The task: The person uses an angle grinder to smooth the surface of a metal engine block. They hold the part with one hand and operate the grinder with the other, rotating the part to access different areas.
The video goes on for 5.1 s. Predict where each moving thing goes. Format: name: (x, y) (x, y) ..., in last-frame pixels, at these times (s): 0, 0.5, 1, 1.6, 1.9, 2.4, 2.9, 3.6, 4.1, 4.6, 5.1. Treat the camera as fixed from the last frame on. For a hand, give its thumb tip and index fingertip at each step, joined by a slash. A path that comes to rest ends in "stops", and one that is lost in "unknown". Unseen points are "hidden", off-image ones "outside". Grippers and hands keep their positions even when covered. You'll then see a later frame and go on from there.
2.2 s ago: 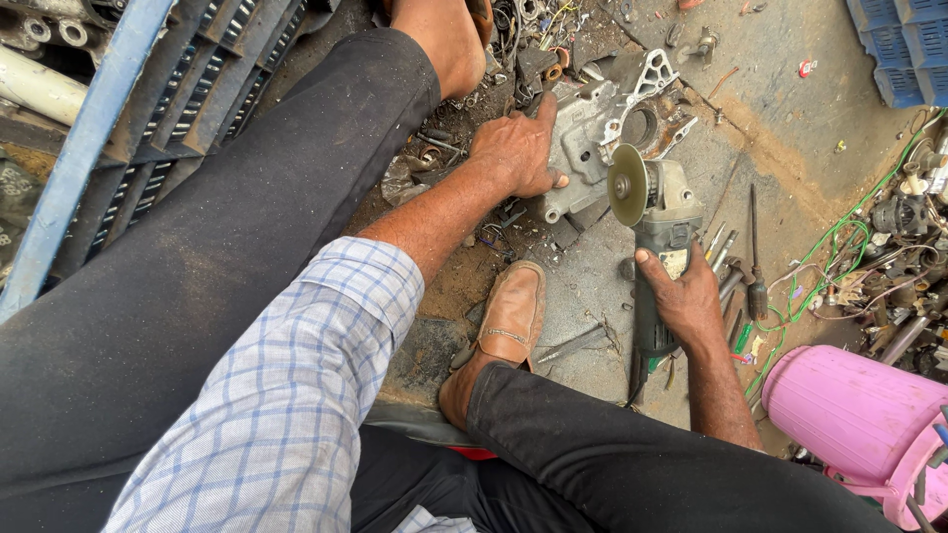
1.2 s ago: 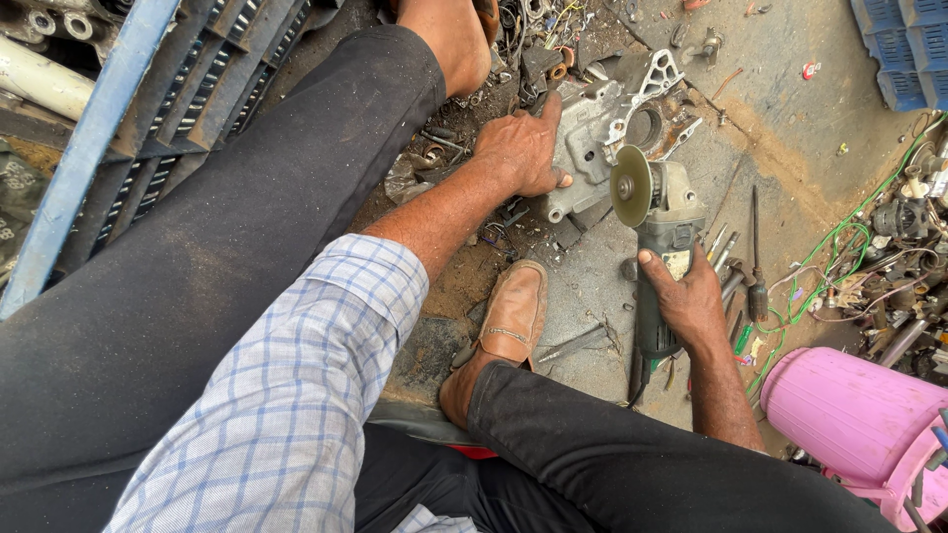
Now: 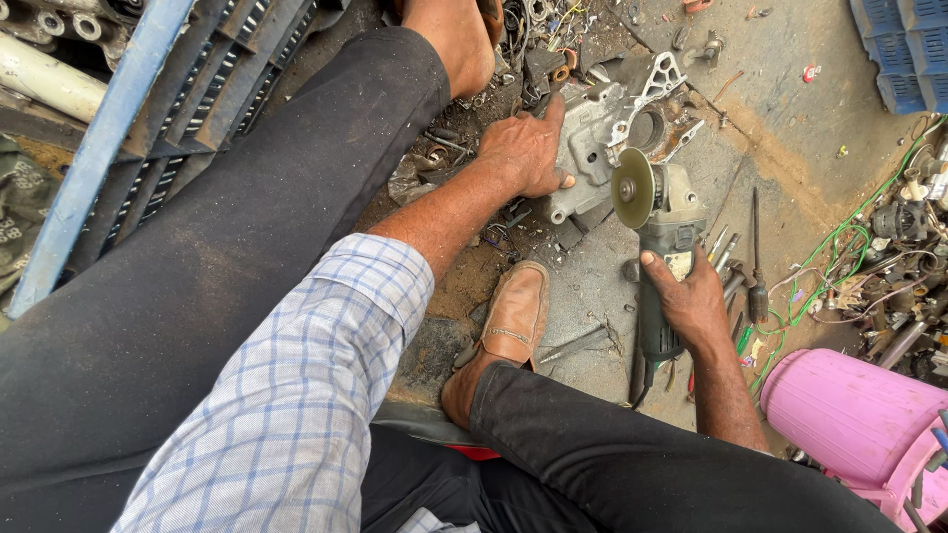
angle grinder: (668, 246) (668, 245) (669, 245) (670, 247) (671, 246) (670, 246) (686, 276) (679, 292) (682, 302) (680, 304) (693, 307)
grey metal engine block: (606, 139) (606, 138) (608, 138) (607, 138) (607, 139) (608, 135) (607, 151) (589, 149) (596, 145) (624, 138) (695, 126)
right hand: (645, 256)/(672, 249) (647, 254)/(669, 245) (649, 257)/(672, 249) (649, 257)/(672, 250) (651, 256)/(677, 250) (649, 256)/(674, 250) (679, 283)/(679, 278) (687, 298)/(659, 293) (696, 305)/(663, 297) (695, 308)/(665, 299) (709, 314)/(674, 306)

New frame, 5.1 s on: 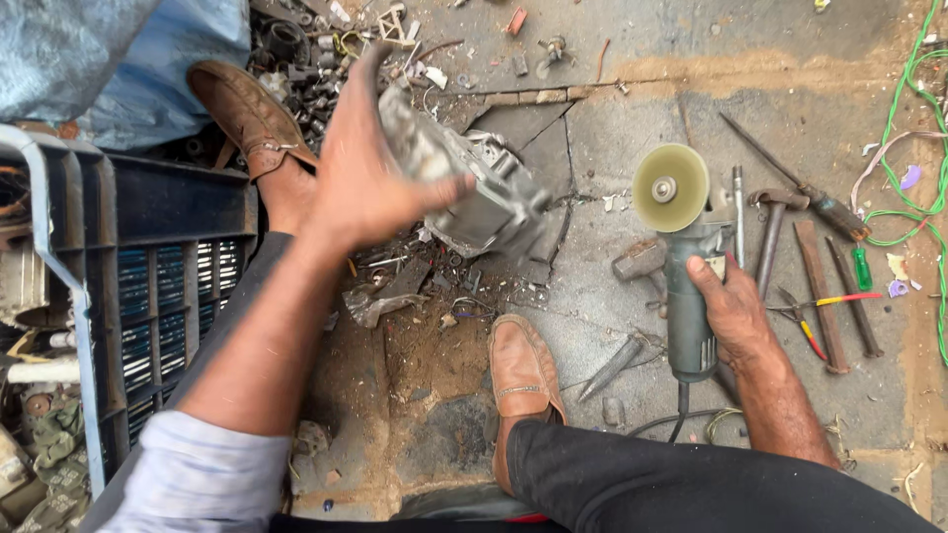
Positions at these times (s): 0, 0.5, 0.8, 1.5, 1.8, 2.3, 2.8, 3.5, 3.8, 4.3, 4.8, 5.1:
angle grinder: (690, 258) (678, 271) (642, 279) (621, 285) (598, 280) (590, 277) stops
grey metal engine block: (462, 181) (471, 213) (470, 224) (463, 249) stops
left hand: (464, 185)/(380, 49) (467, 144)/(431, 99) (476, 183)/(420, 121) (458, 231)/(386, 165) (472, 249)/(397, 177) (477, 246)/(398, 175) (476, 244)/(396, 173) (482, 242)/(400, 172) stops
right hand: (693, 261)/(685, 262) (680, 273)/(671, 269) (646, 283)/(642, 279) (620, 294)/(624, 279) (599, 294)/(627, 258) (586, 300)/(624, 260) (583, 301)/(622, 262) stops

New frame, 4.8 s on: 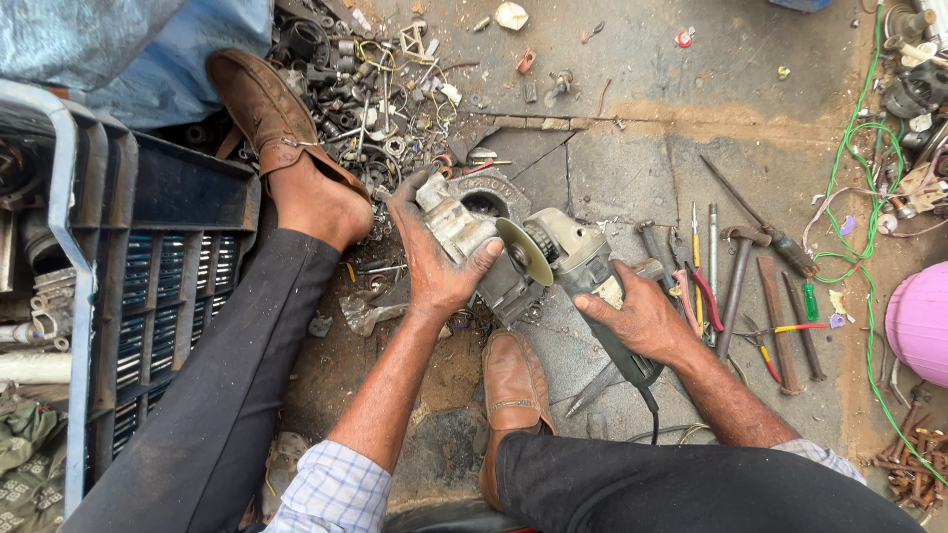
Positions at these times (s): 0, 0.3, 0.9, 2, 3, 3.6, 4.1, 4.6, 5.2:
angle grinder: (585, 281) (584, 278) (583, 276) (591, 276) (592, 275) (595, 276) (604, 273) (593, 282) (586, 283)
left hand: (504, 242)/(421, 175) (503, 242)/(421, 175) (505, 242)/(422, 173) (499, 234)/(423, 170) (514, 239)/(434, 170) (508, 231)/(434, 167) (493, 237)/(419, 171) (483, 231)/(413, 164) (481, 230)/(410, 165)
right hand: (581, 303)/(617, 267) (581, 301)/(616, 262) (580, 298)/(613, 258) (581, 296)/(604, 275) (583, 296)/(610, 270) (584, 298)/(613, 277) (600, 285)/(613, 258) (593, 298)/(621, 261) (587, 301)/(616, 267)

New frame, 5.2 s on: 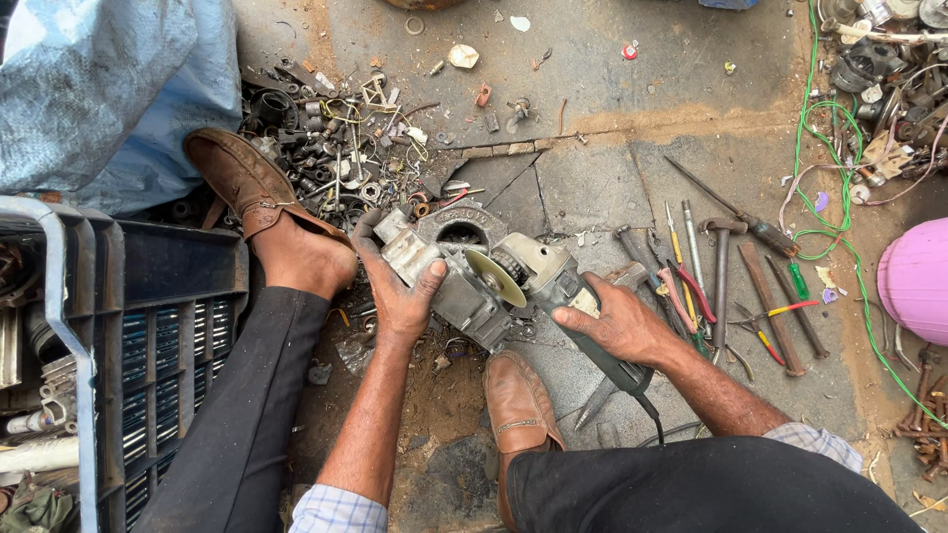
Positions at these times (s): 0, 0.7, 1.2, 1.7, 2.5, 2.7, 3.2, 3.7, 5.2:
angle grinder: (561, 299) (561, 297) (559, 292) (597, 282) (625, 287) (642, 283) (656, 280) (657, 279) (642, 291)
grey metal engine block: (446, 281) (446, 282) (445, 281) (432, 285) (447, 283) (458, 279) (495, 273) (492, 291) (448, 312)
left hand: (444, 264)/(373, 212) (447, 263)/(376, 213) (449, 265)/(378, 214) (409, 265)/(351, 214) (430, 275)/(356, 221) (466, 274)/(368, 219) (533, 348)/(480, 265) (529, 387)/(472, 297) (441, 354)/(405, 309)
right hand: (562, 316)/(590, 279) (556, 314)/(586, 281) (556, 313)/(579, 287) (592, 291)/(597, 277) (627, 289)/(619, 291) (647, 284)/(643, 282) (658, 281)/(652, 282) (662, 280)/(652, 277) (647, 289)/(637, 283)

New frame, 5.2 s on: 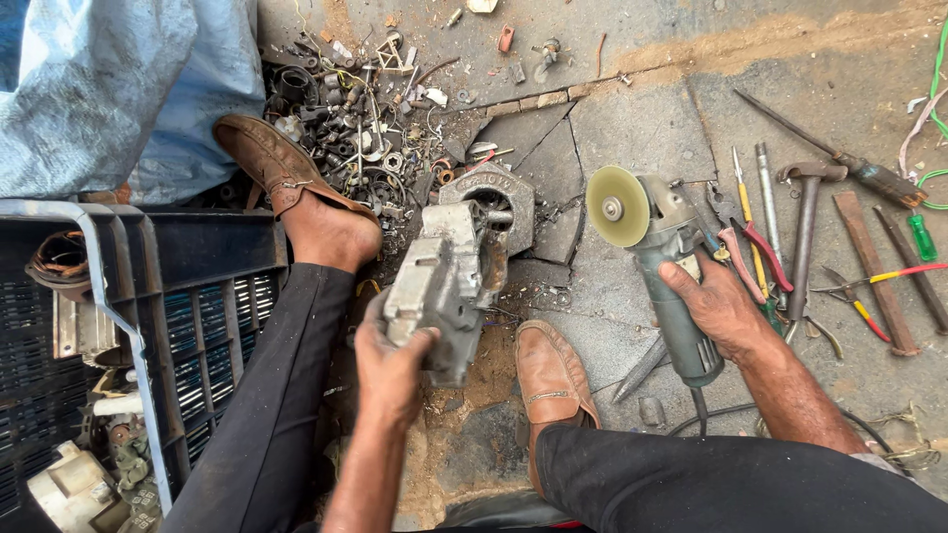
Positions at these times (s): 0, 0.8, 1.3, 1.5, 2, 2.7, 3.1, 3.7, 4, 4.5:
angle grinder: (665, 266) (662, 258) (624, 274) (628, 272) (590, 263) (569, 252) (566, 251) (568, 251) (571, 248) (575, 244)
grey metal engine block: (444, 289) (473, 257) (477, 265) (476, 261) (479, 258) stops
left hand: (432, 330)/(404, 285) (502, 296)/(499, 289) (507, 303)/(496, 284) (507, 302)/(495, 283) (493, 289)/(482, 270) (474, 272)/(458, 262) (477, 272)/(462, 264) (480, 268)/(464, 263) (479, 267)/(463, 260) (482, 264)/(450, 255)
right hand: (664, 266)/(665, 256) (657, 264)/(667, 256) (621, 283)/(644, 250) (625, 283)/(650, 246) (588, 281)/(603, 250) (564, 274)/(596, 230) (563, 273)/(595, 227) (562, 275)/(592, 232) (561, 275)/(597, 222) (568, 269)/(600, 221)

